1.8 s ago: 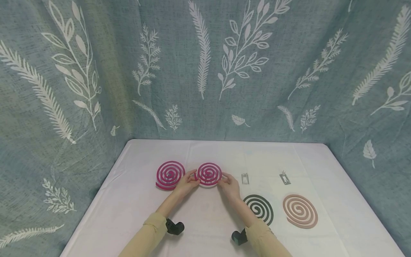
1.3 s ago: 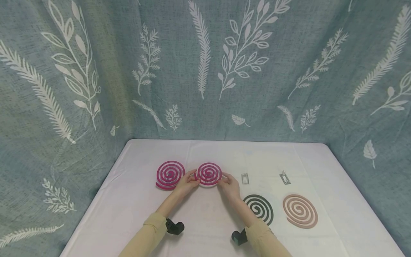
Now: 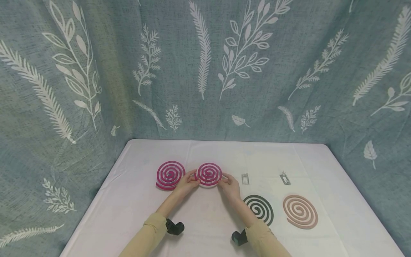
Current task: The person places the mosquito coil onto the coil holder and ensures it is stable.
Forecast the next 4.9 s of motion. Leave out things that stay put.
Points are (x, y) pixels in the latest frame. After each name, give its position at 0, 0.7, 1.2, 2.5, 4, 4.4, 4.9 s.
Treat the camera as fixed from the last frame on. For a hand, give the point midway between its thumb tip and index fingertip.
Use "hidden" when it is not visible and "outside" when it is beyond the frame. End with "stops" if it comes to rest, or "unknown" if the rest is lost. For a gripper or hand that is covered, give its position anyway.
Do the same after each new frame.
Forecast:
left hand: (190, 174) (190, 174) (191, 174) (190, 174) (184, 166) (190, 165) (200, 164)
right hand: (213, 176) (213, 176) (212, 176) (213, 177) (220, 175) (221, 174) (226, 175)

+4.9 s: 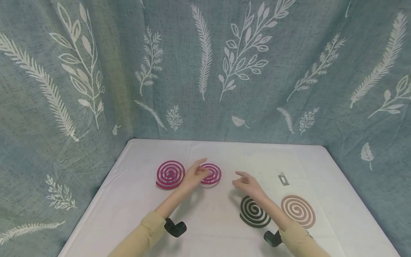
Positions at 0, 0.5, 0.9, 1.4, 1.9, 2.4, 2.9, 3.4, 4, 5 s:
left hand: (200, 164) (207, 166) (211, 169) (217, 176) (223, 178) (227, 184) (229, 186) (230, 194) (234, 197) (235, 199)
right hand: (226, 175) (230, 177) (237, 178) (244, 181) (251, 183) (257, 190) (259, 200) (261, 207) (263, 212) (261, 210)

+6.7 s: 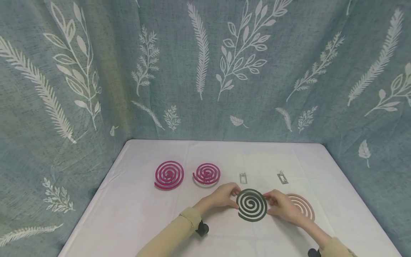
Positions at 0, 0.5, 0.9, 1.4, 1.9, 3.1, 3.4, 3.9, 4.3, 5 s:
dark green mosquito coil: (252, 204) (250, 201) (250, 200) (249, 195) (248, 187) (248, 169) (248, 167) stops
left hand: (231, 197) (230, 195) (229, 195) (229, 192) (227, 185) (227, 167) stops
right hand: (254, 201) (252, 197) (252, 195) (253, 190) (253, 182) (253, 165) (253, 163) (253, 162) (251, 164) (251, 166)

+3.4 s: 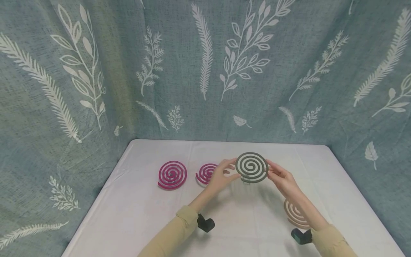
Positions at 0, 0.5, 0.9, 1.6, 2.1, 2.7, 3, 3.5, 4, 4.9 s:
left hand: (230, 165) (229, 162) (228, 163) (229, 164) (228, 164) (228, 168) (228, 168) (230, 171) stops
right hand: (257, 164) (256, 163) (254, 164) (255, 166) (254, 168) (254, 171) (254, 172) (254, 173) stops

